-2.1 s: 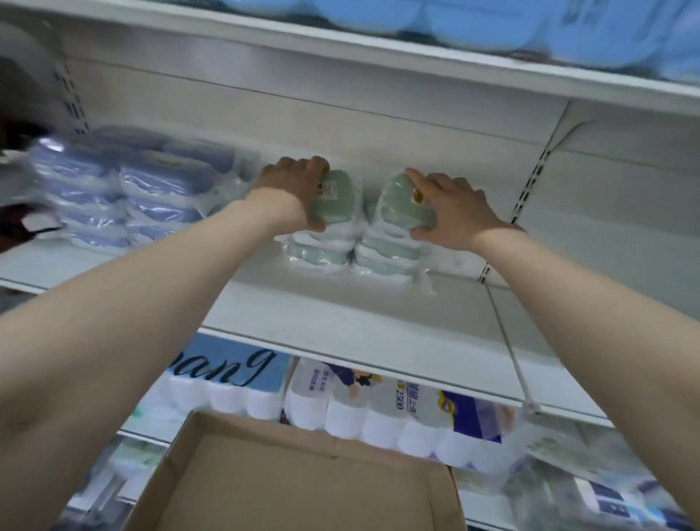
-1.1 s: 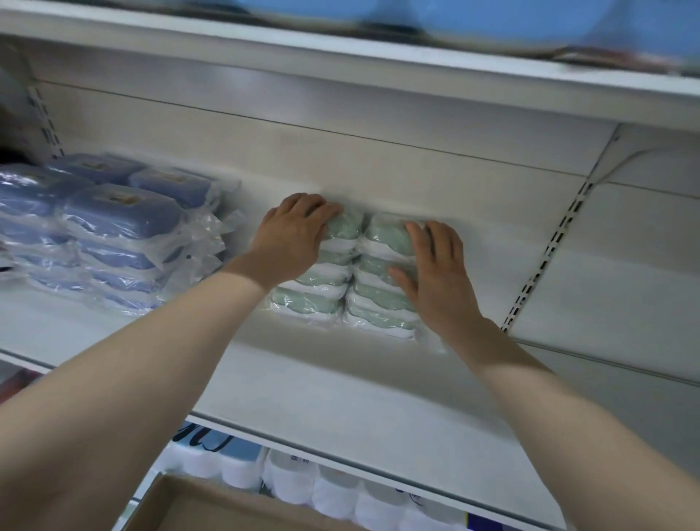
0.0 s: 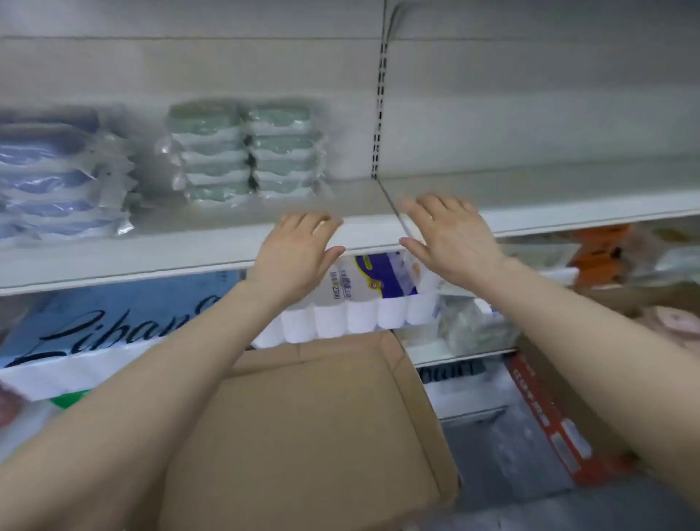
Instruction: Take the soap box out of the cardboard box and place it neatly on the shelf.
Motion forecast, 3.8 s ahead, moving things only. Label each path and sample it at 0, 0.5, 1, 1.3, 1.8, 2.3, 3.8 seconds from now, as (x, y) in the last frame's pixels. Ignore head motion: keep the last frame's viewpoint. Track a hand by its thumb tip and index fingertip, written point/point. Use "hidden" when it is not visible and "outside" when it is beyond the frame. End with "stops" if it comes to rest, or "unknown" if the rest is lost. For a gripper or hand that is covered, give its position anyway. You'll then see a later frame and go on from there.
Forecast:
gray soap box: hidden hidden (590, 331) (590, 331) (591, 327) (586, 339) (443, 198)
gray soap box: hidden hidden (627, 368) (627, 368) (630, 364) (681, 351) (529, 202)
left hand: (337, 247)/(329, 228) (513, 322)/(501, 301) (607, 356)/(602, 338) (605, 346)/(592, 337) (601, 334)/(590, 331) (603, 350)/(584, 312) (472, 203)/(444, 187)
right hand: (406, 239)/(414, 210) (598, 335)/(603, 307) (688, 386)/(686, 356) (663, 391)/(635, 351) (655, 389)/(627, 350) (699, 375)/(683, 337) (545, 209)/(536, 184)

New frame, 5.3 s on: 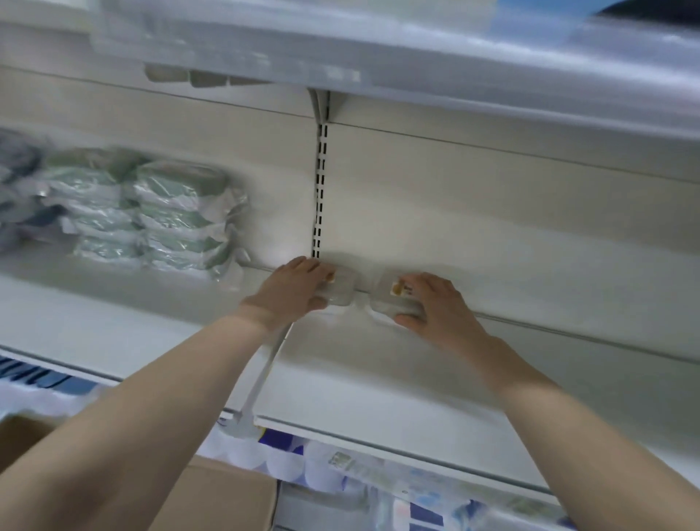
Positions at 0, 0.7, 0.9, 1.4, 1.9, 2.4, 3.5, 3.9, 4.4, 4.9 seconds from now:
gray soap box: outside outside outside outside outside outside outside outside outside (519, 515)
gray soap box: outside outside outside outside outside outside outside outside outside (687, 507)
left hand: (323, 306)/(328, 275) (326, 317)/(335, 281) (361, 348)/(368, 311) outside outside outside outside outside outside outside/(488, 451)
right hand: (399, 321)/(404, 286) (401, 324)/(396, 290) (440, 363)/(449, 328) outside outside outside outside outside outside (644, 517)/(654, 414)

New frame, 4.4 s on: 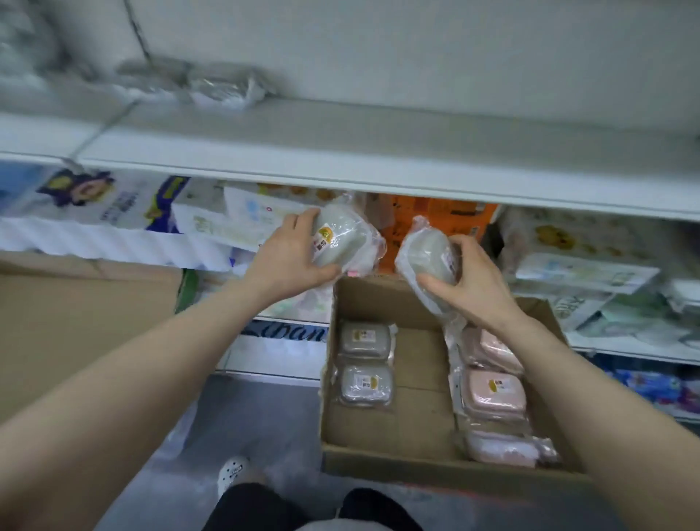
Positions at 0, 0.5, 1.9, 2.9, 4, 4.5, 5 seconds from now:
gray soap box: (340, 235) (212, 141) (151, 47) (142, 51) stops
gray soap box: (430, 261) (299, 105) (204, 58) (216, 69) stops
gray soap box: (365, 384) (365, 384) (365, 384) (365, 384) (356, 380) (415, 396) (412, 394)
left hand: (337, 269)/(316, 210) (195, 167)/(203, 116) (152, 98)/(142, 38) (191, 122)/(200, 74) (336, 354)/(338, 338) (339, 354)/(340, 341) (363, 341)/(372, 319)
right hand: (419, 279)/(443, 244) (290, 130)/(314, 71) (196, 90)/(205, 49) (271, 133)/(274, 100) (363, 404)/(356, 363) (412, 392)/(441, 373) (423, 399)/(394, 380)

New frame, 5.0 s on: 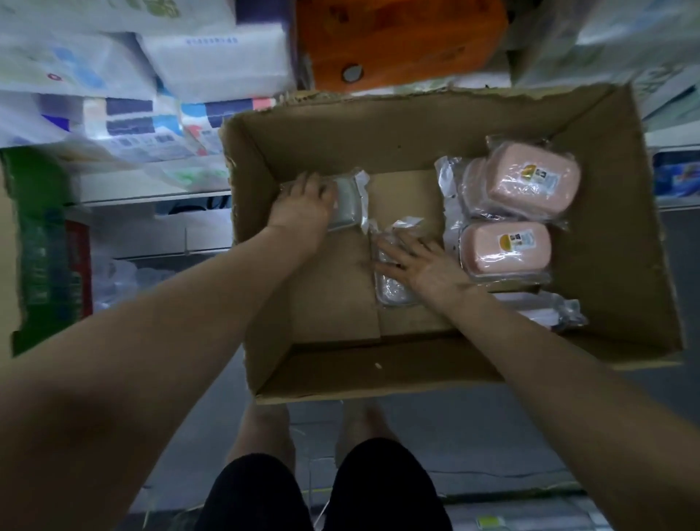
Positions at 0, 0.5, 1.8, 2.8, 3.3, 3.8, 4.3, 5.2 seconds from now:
gray soap box: (331, 203) (342, 237) (221, 132) hidden hidden hidden hidden hidden
gray soap box: (396, 270) (399, 265) (451, 92) hidden hidden hidden hidden hidden
left hand: (317, 216)/(327, 178) (331, 238)/(334, 183) (240, 188)/(159, 49) unknown
right hand: (411, 274)/(371, 257) (410, 292)/(413, 236) (441, 170)/outside unknown

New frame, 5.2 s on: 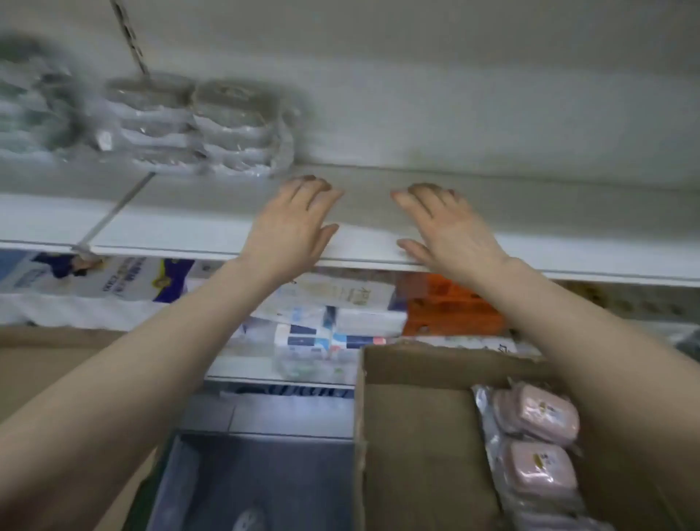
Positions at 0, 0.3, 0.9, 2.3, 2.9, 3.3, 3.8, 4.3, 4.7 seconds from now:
pink soap box: (546, 412) (546, 412) (544, 414) (496, 459) (536, 400) (553, 294) (480, 201) (453, 189) (468, 182)
pink soap box: (540, 466) (540, 466) (540, 466) (428, 481) (459, 420) (453, 319) (354, 189) (362, 195) (382, 191)
left hand: (332, 225)/(331, 193) (455, 332)/(455, 302) (480, 502)/(483, 467) (408, 486)/(445, 453) (465, 442)/(436, 393) (463, 343)/(412, 286) (364, 209)/(329, 179) (368, 169)/(344, 142) (372, 209)/(387, 171)
right hand: (404, 242)/(403, 193) (525, 353)/(520, 316) (556, 443)/(549, 399) (506, 493)/(497, 436) (538, 427)/(539, 373) (544, 325)/(551, 254) (476, 233)/(481, 178) (455, 219)/(453, 170) (471, 211)/(468, 166)

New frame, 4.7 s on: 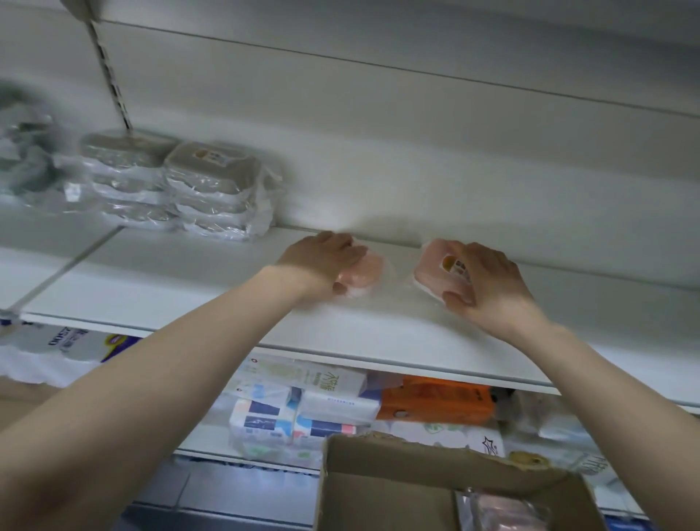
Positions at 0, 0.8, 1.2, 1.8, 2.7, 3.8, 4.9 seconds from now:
pink soap box: (446, 270) (386, 235) (397, 242) (467, 321) hidden hidden hidden
pink soap box: (355, 269) (333, 229) (334, 233) (403, 325) hidden hidden hidden
pink soap box: (512, 518) (512, 518) (512, 518) (512, 518) (512, 518) outside outside
left hand: (345, 285)/(365, 246) (334, 252)/(336, 229) (344, 257)/(340, 238) (479, 516)/(476, 478) outside outside outside
right hand: (450, 297)/(449, 249) (394, 249)/(389, 236) (422, 273)/(418, 242) (562, 505)/(548, 461) outside outside outside/(431, 512)

